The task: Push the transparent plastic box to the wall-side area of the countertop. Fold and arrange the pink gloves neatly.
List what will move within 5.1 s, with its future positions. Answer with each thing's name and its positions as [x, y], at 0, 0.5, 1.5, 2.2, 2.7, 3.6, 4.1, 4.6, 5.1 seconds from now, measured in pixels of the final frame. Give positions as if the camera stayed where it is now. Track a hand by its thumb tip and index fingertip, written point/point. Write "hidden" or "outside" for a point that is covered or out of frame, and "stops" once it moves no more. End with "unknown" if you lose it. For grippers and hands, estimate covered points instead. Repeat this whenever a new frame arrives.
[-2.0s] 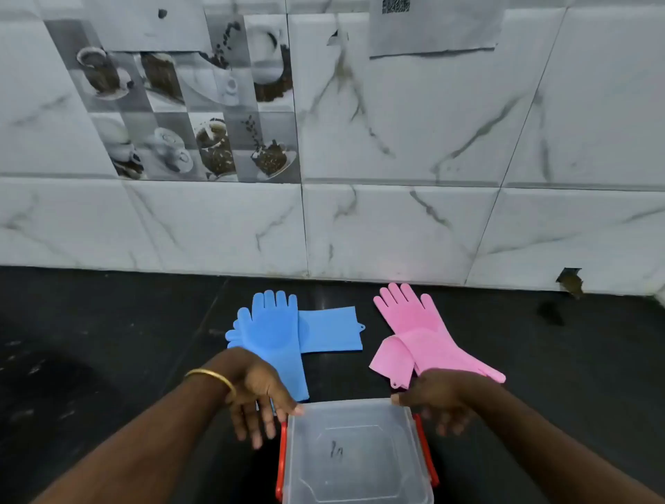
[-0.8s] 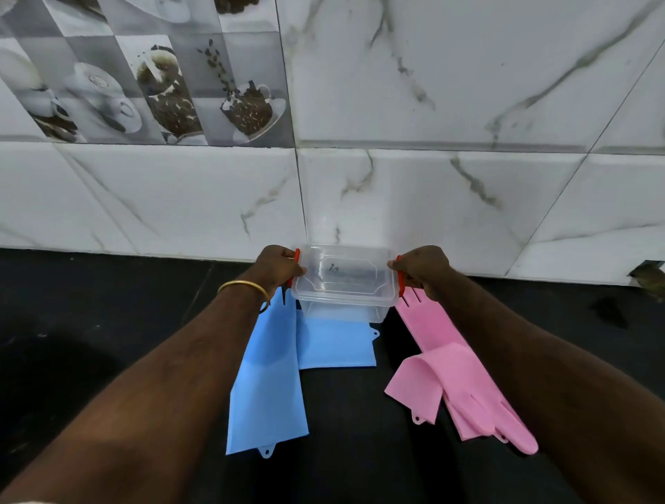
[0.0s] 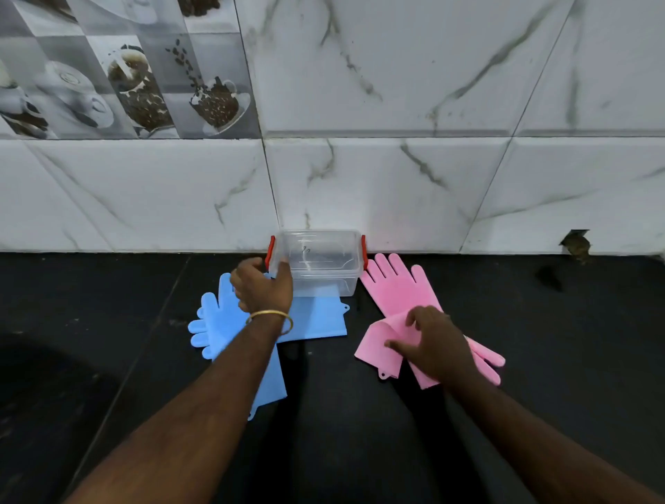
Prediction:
pink silicone glove: [400, 341] [416, 341] [502, 278] [422, 355] [412, 419] [403, 423] [413, 425] [406, 447] [406, 447]
pink silicone glove: [401, 291] [401, 291] [401, 291] [401, 291] [401, 291] [401, 291] [428, 291] [484, 269] [518, 247]
left hand: [285, 257]/[265, 265] [395, 337]/[418, 372] [488, 239]/[497, 231] [324, 336]/[340, 329] [337, 407]/[341, 386] [349, 417]/[332, 383] [385, 416]/[361, 370] [515, 226]/[500, 168] [548, 174]/[539, 170]
right hand: [387, 344]/[405, 327] [440, 327]/[437, 328] [442, 340]/[412, 327] [470, 333]/[453, 309] [464, 413]/[467, 406] [403, 357]/[417, 347] [465, 289]/[453, 286] [529, 194]/[519, 187] [405, 351]/[415, 293]

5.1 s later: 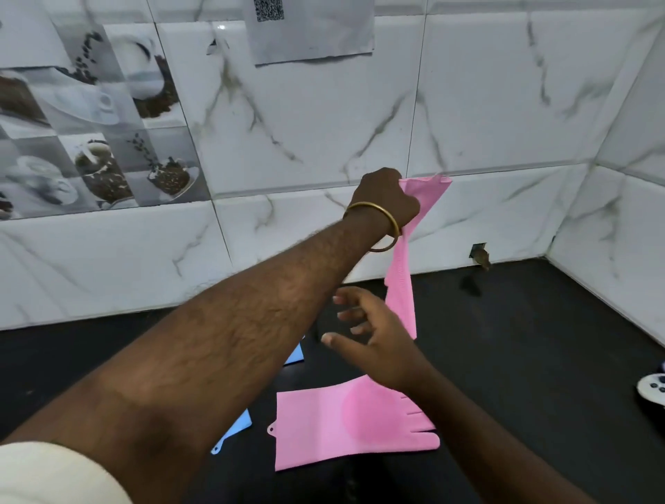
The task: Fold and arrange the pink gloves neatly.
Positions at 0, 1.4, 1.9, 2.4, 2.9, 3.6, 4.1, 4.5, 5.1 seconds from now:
pink silicone glove: [351, 420] [351, 420] [351, 420] [351, 420] [351, 420] hidden hidden [355, 430] [387, 407]
pink silicone glove: [403, 255] [353, 346] [349, 420] [349, 437] [342, 442] [340, 433] [344, 426] [385, 425] hidden
left hand: [402, 203]/[400, 201] [309, 336]/[308, 305] [302, 424]/[298, 381] [298, 442]/[289, 397] [294, 431]/[279, 407] [291, 428]/[272, 410] [298, 427]/[286, 394] [364, 392]/[348, 349] [416, 405]/[375, 363]
right hand: [323, 334]/[330, 294] [429, 306]/[416, 297] [416, 376]/[405, 367] [415, 400]/[413, 388] [416, 409]/[417, 389] [418, 425]/[440, 392] [324, 382]/[336, 362] [363, 360]/[353, 361] [399, 399]/[400, 384]

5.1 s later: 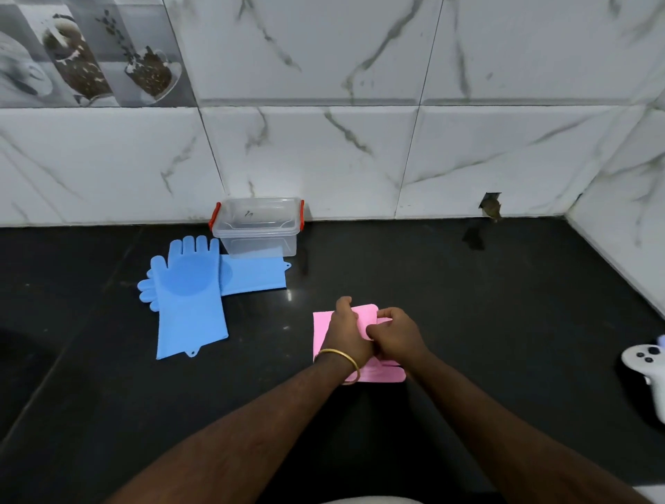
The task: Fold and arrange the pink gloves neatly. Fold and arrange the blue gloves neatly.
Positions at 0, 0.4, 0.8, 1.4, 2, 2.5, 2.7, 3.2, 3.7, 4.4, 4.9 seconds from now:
pink silicone glove: [355, 338] [357, 345] [388, 321] [366, 294] [399, 270] [397, 268] [396, 281] [392, 284] stops
blue silicone glove: [190, 296] [190, 296] [190, 296] [190, 296] [190, 296] [190, 296] [190, 296] [190, 296] [190, 296] [176, 273] [202, 278]
left hand: [385, 340]/[352, 296] [338, 343]/[310, 331] [370, 308]/[361, 297] [360, 264]/[340, 291] [369, 272]/[367, 268] [372, 290]/[362, 272] [371, 302]/[360, 284] [372, 302]/[351, 281] [255, 311]/[235, 297] [219, 275]/[209, 288] [167, 296]/[236, 336]
right hand: [370, 333]/[375, 319] [376, 340]/[379, 319] [403, 317]/[414, 309] [391, 279]/[387, 282] [412, 271]/[408, 269] [415, 290]/[414, 282] [417, 307]/[417, 297] [413, 303]/[423, 298] [286, 302]/[301, 286] [209, 260]/[194, 282] [237, 282]/[231, 280]

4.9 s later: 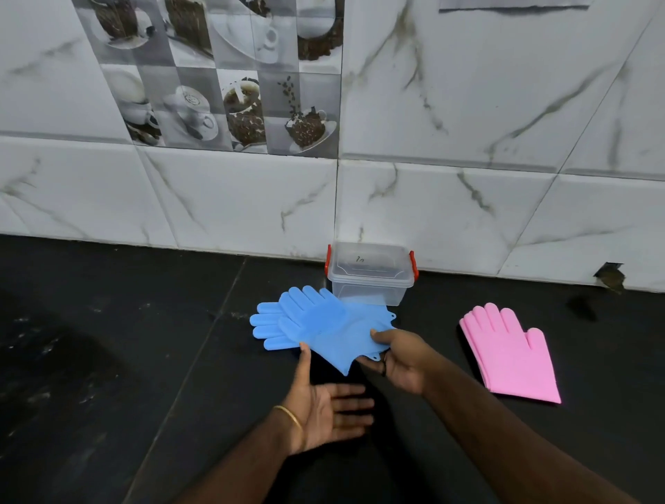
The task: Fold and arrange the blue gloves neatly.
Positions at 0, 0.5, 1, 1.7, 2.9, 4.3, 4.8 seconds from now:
blue silicone glove: [332, 327] [389, 368] [413, 398] [395, 408] stops
blue silicone glove: [272, 324] [272, 324] [272, 324] [272, 324] [350, 299] [378, 287] [408, 300]
left hand: [307, 345]/[365, 394] [322, 318]/[341, 323] [333, 408]/[330, 397] [306, 353]/[314, 341] [331, 293]/[361, 279] [366, 278]/[363, 273] [293, 245]/[344, 271]
right hand: [370, 337]/[360, 333] [437, 387]/[423, 380] [446, 386]/[447, 382] [445, 404]/[460, 366] [365, 367]/[361, 359] [396, 292]/[391, 278] [464, 282]/[439, 270]

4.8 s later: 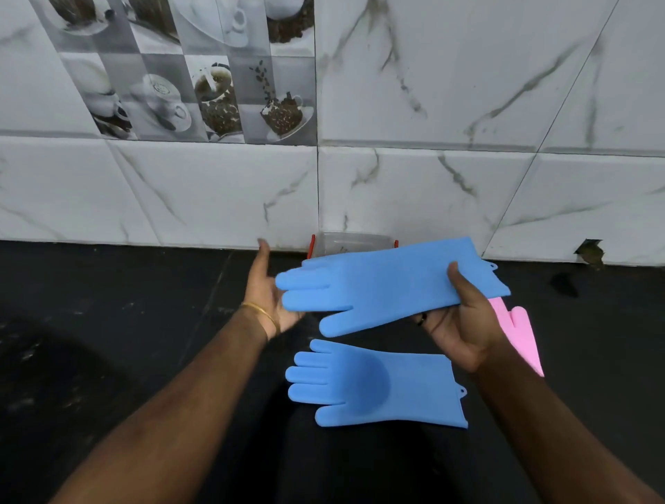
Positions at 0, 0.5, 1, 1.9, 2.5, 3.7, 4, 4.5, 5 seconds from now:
blue silicone glove: [372, 385] [372, 385] hidden hidden hidden [347, 380] [344, 374] [337, 334] [308, 371]
blue silicone glove: [390, 284] [390, 361] [376, 385] [375, 377] [374, 375] hidden hidden hidden hidden
left hand: [273, 236]/[328, 259] [321, 357]/[325, 340] [317, 374]/[316, 358] [380, 421]/[379, 396] [398, 424]/[393, 400] [323, 375]/[325, 370] [330, 372]/[314, 349] [339, 337]/[346, 334] [283, 380]/[299, 368]
right hand: [445, 264]/[422, 253] [459, 347]/[433, 337] [446, 402]/[443, 385] [451, 406]/[465, 398] [439, 395]/[440, 387] [371, 377]/[376, 380] [363, 369]/[366, 367] [356, 375]/[336, 360] [329, 380]/[324, 381]

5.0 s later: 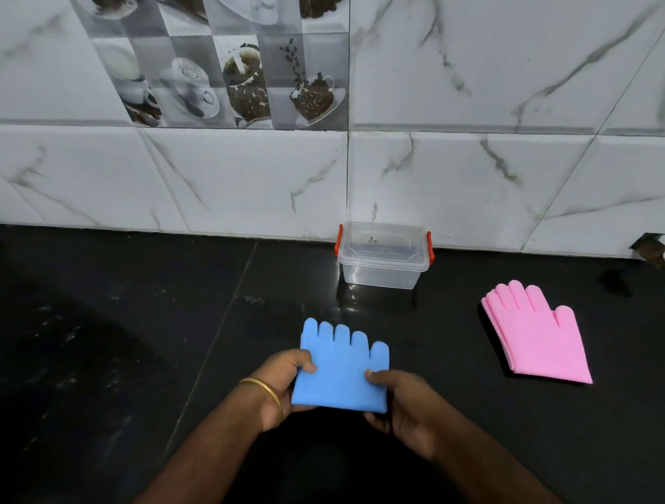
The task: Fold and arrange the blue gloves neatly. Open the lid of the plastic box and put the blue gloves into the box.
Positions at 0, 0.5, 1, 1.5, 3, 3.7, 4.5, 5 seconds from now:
transparent plastic box with red latches: [383, 254] [383, 254] [383, 254] [387, 252] [437, 338] [438, 339] [434, 337] [430, 339]
blue silicone glove: [341, 369] [310, 342] [322, 344] stops
left hand: [313, 374]/[329, 363] [287, 368]/[287, 350] [335, 293]/[313, 274] [363, 244]/[340, 228] [466, 348]/[436, 301] [452, 333]/[425, 292] [368, 308]/[366, 326] [380, 327]/[373, 316]
right hand: [360, 377]/[354, 378] [335, 361]/[339, 351] [402, 285]/[409, 275] [407, 253]/[418, 236] [498, 328]/[482, 339] [504, 322]/[508, 317] [398, 363]/[403, 300] [387, 373]/[382, 288]

